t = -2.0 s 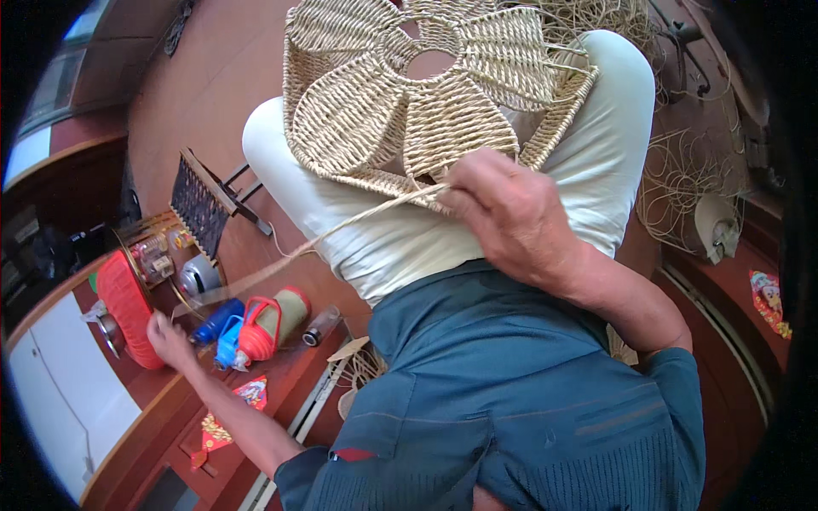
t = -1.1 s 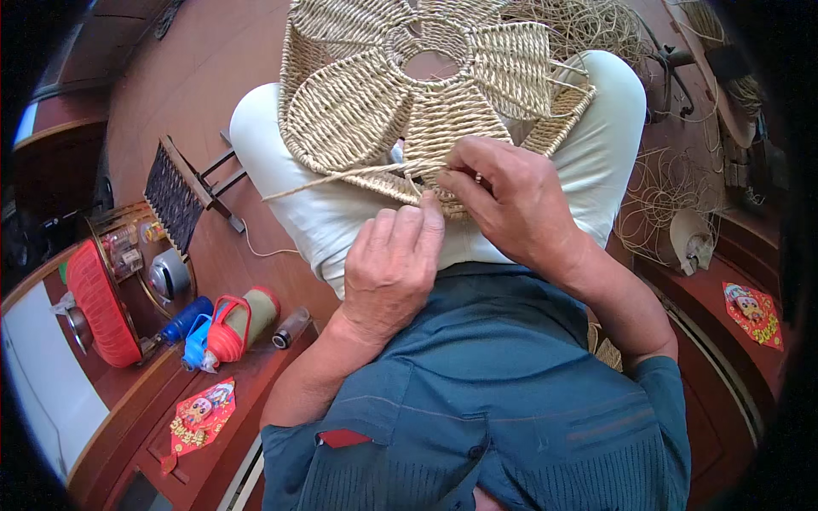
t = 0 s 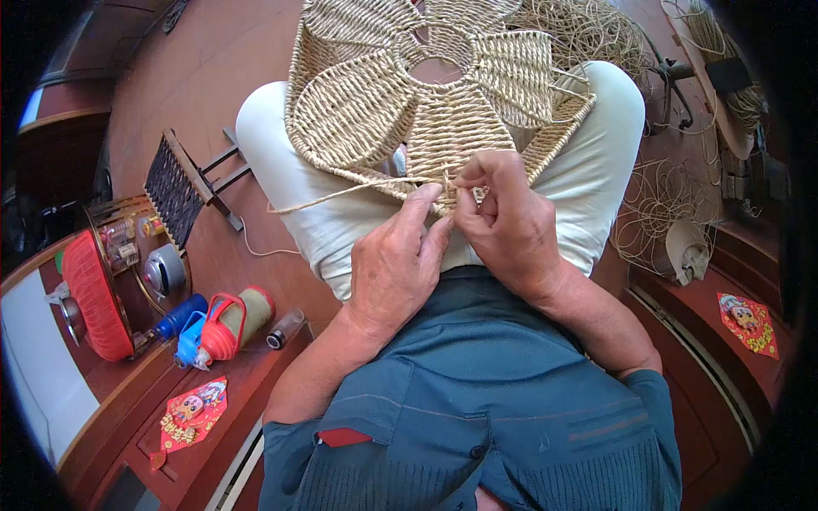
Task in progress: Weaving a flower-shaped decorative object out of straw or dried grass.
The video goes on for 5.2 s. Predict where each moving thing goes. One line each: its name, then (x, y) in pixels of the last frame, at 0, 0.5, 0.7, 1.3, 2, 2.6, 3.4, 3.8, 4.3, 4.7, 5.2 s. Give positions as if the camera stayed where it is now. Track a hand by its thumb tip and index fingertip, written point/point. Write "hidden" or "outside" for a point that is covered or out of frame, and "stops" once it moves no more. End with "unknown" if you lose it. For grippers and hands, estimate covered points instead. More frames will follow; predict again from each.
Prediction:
twisted straw cord: (364, 187) (495, 175) (575, 135) (544, 131) (481, 151) (605, 165) (563, 156) (575, 150) (551, 143) (553, 174) (643, 175)
left hand: (443, 225)/(437, 190) (459, 201)/(463, 186) (482, 191)/(479, 186) (503, 204)/(496, 189) (500, 208)/(490, 195) (515, 199)/(510, 192) (495, 185)/(494, 179) (495, 195)/(499, 171) (496, 194)/(498, 163) (511, 203)/(512, 178) (523, 183)/(509, 176)
right hand: (463, 191)/(470, 164) (537, 183)/(539, 170) (633, 132)/(639, 128) (531, 187)/(534, 132) (517, 197)/(542, 133) (691, 176)/(689, 152) (562, 205)/(562, 189) (522, 175)/(524, 110) (538, 176)/(552, 99) (591, 195)/(570, 142) (740, 196)/(739, 191)

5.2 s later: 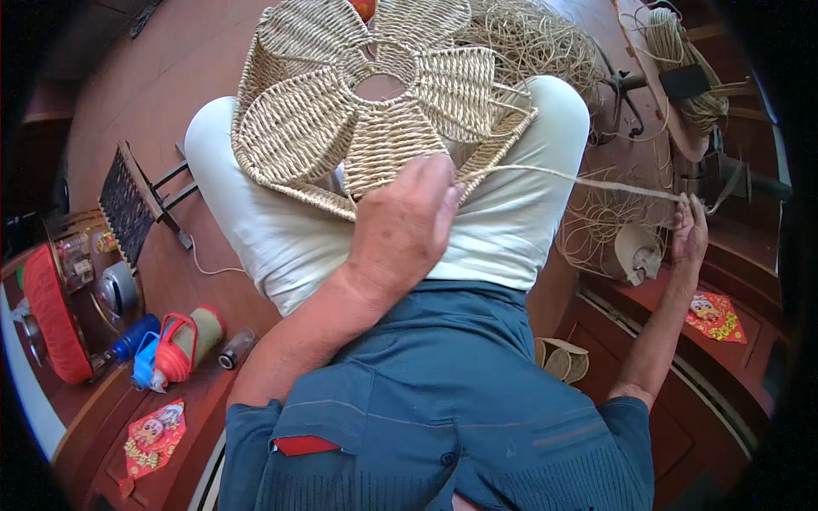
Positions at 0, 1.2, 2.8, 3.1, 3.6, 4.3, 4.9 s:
twisted straw cord: (588, 183) (483, 137) (361, 167) (315, 147) (359, 117) (390, 188) (266, 230)
left hand: (462, 196)/(447, 189) (396, 201)/(404, 165) (241, 103)/(248, 89) (313, 165)/(303, 162) (351, 199)/(336, 185) (362, 233)/(342, 219) (160, 244)/(168, 229)
right hand: (692, 196)/(691, 191) (431, 226)/(426, 211) (393, 237)/(374, 210) (385, 237)/(378, 215) (383, 237)/(383, 215) (384, 234)/(385, 218) (376, 233)/(368, 209)

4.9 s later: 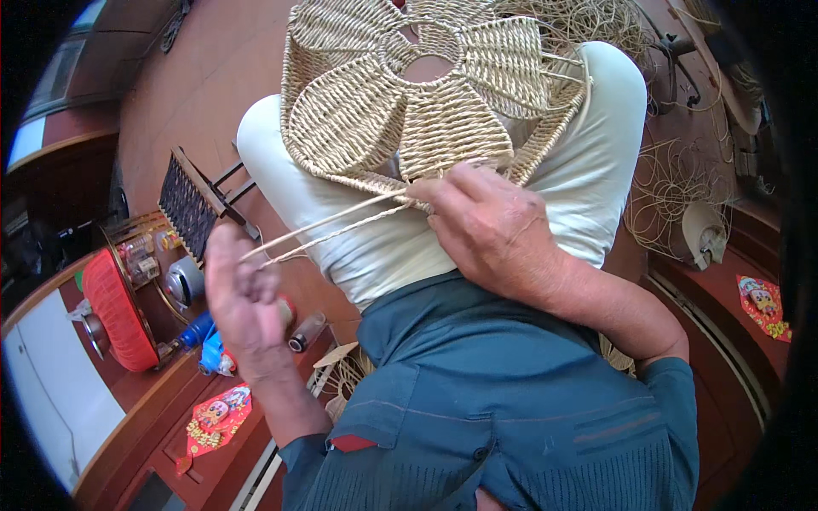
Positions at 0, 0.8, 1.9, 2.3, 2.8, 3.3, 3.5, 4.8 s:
twisted straw cord: (326, 221) (389, 77) (347, 142) (355, 152) (573, 121) (565, 116) (524, 101) (597, 151)
left hand: (221, 241)/(228, 227) (396, 203)/(399, 193) (440, 224)/(452, 194) (441, 224)/(433, 188) (480, 182)/(478, 175) (502, 180)/(494, 175) (501, 202)/(491, 180) (528, 188)/(522, 179)
right hand: (438, 218)/(428, 194) (472, 153)/(490, 154) (463, 180)/(457, 163) (471, 179)/(474, 161) (647, 106)/(648, 103) (572, 166)/(577, 155) (534, 169)/(534, 116) (688, 156)/(682, 128)

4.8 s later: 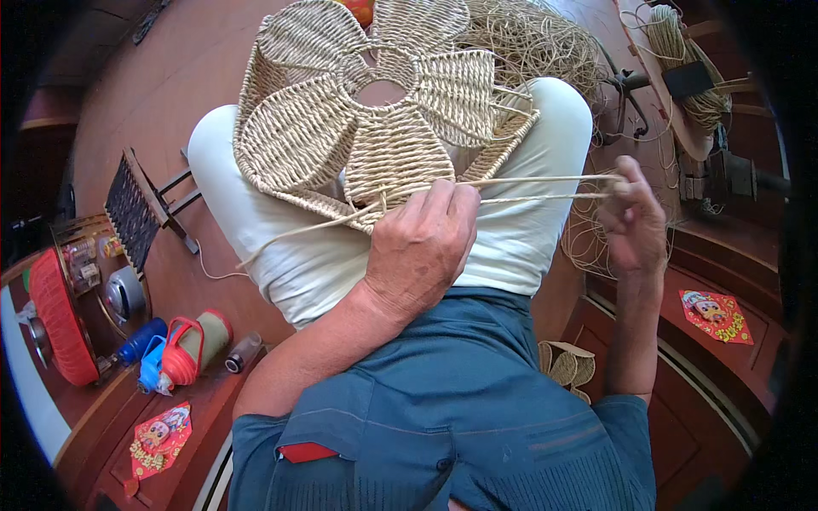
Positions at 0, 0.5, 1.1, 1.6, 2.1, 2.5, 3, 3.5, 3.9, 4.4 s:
twisted straw cord: (537, 179) (611, 163) (520, 150) (527, 152) (495, 185) (546, 167) (529, 153) (508, 171) (507, 171) (507, 186)
left hand: (467, 213)/(462, 204) (455, 202)/(447, 196) (441, 209)/(438, 197) (438, 216)/(433, 206) (436, 216)/(435, 202) (472, 209)/(459, 196) (424, 194)/(408, 195) (412, 190)/(407, 184) (396, 203)/(400, 171) (404, 209)/(407, 143)
right hand: (629, 183)/(624, 157) (715, 181)/(710, 175) (481, 205)/(479, 167) (451, 194)/(449, 135) (470, 209)/(466, 156) (619, 170)/(613, 152) (541, 194)/(542, 168) (440, 225)/(432, 198) (430, 228)/(422, 205) (431, 240)/(405, 207)

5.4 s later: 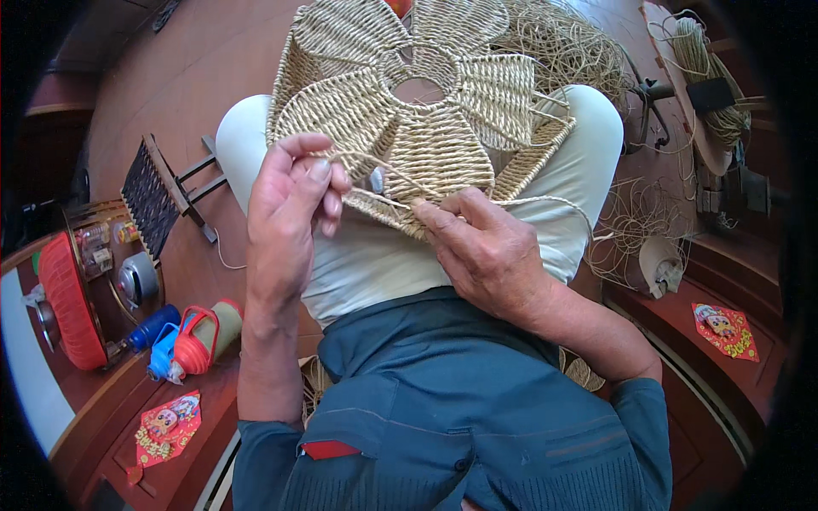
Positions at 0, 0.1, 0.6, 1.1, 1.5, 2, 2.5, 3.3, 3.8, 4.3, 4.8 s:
twisted straw cord: (381, 164) (383, 157) (407, 149) (418, 165) (521, 202) (279, 216) (374, 143) (340, 139) (365, 189) (329, 136) (344, 138)
left hand: (324, 158)/(328, 135) (332, 142)/(332, 119) (392, 198)/(375, 196) (383, 204)/(369, 200) (375, 216)/(355, 219) (147, 238)/(156, 228) (174, 208)/(173, 198) (372, 228)/(396, 205) (380, 216)/(378, 175) (379, 208)/(383, 139) (364, 229)/(374, 178)
right hand: (437, 239)/(423, 207) (429, 241)/(417, 208) (421, 244)/(417, 216) (418, 242)/(428, 218) (418, 242)/(429, 221) (381, 249)/(375, 226) (411, 196)/(425, 190) (424, 198)/(430, 192) (422, 206)/(426, 201) (416, 207)/(423, 197) (425, 204)/(428, 190)

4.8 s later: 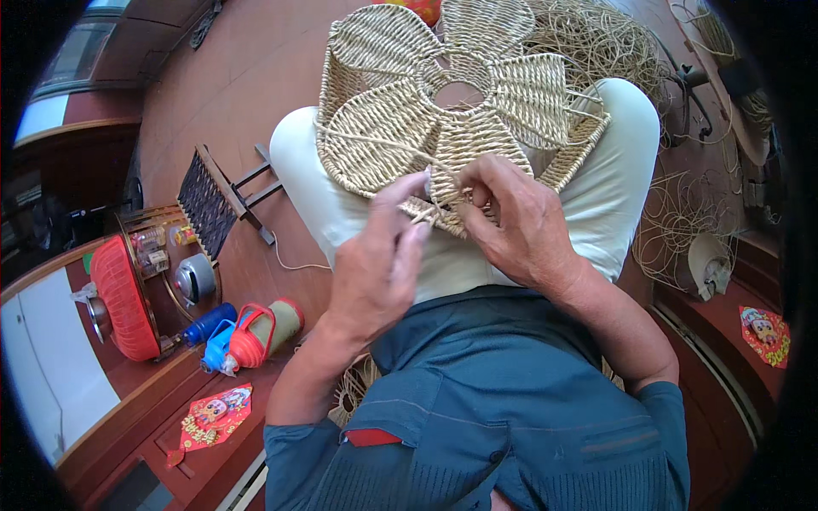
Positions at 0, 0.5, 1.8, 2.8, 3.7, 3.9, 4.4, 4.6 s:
twisted straw cord: (390, 146) (305, 275) (397, 168) (393, 171) (502, 200) (575, 160) (607, 135) (614, 109)
left hand: (412, 230)/(420, 182) (133, 319)/(117, 277) (459, 237)/(456, 206) (457, 245)/(459, 207) (464, 221)/(461, 202) (492, 206)/(496, 197) (520, 199)/(508, 200) (517, 196)/(505, 198)
right hand: (470, 205)/(472, 192) (427, 236)/(434, 222) (489, 202)/(500, 194) (482, 199)/(487, 184) (536, 209)/(536, 190) (637, 155)/(639, 147) (692, 131)/(696, 131) (702, 128)/(708, 127)

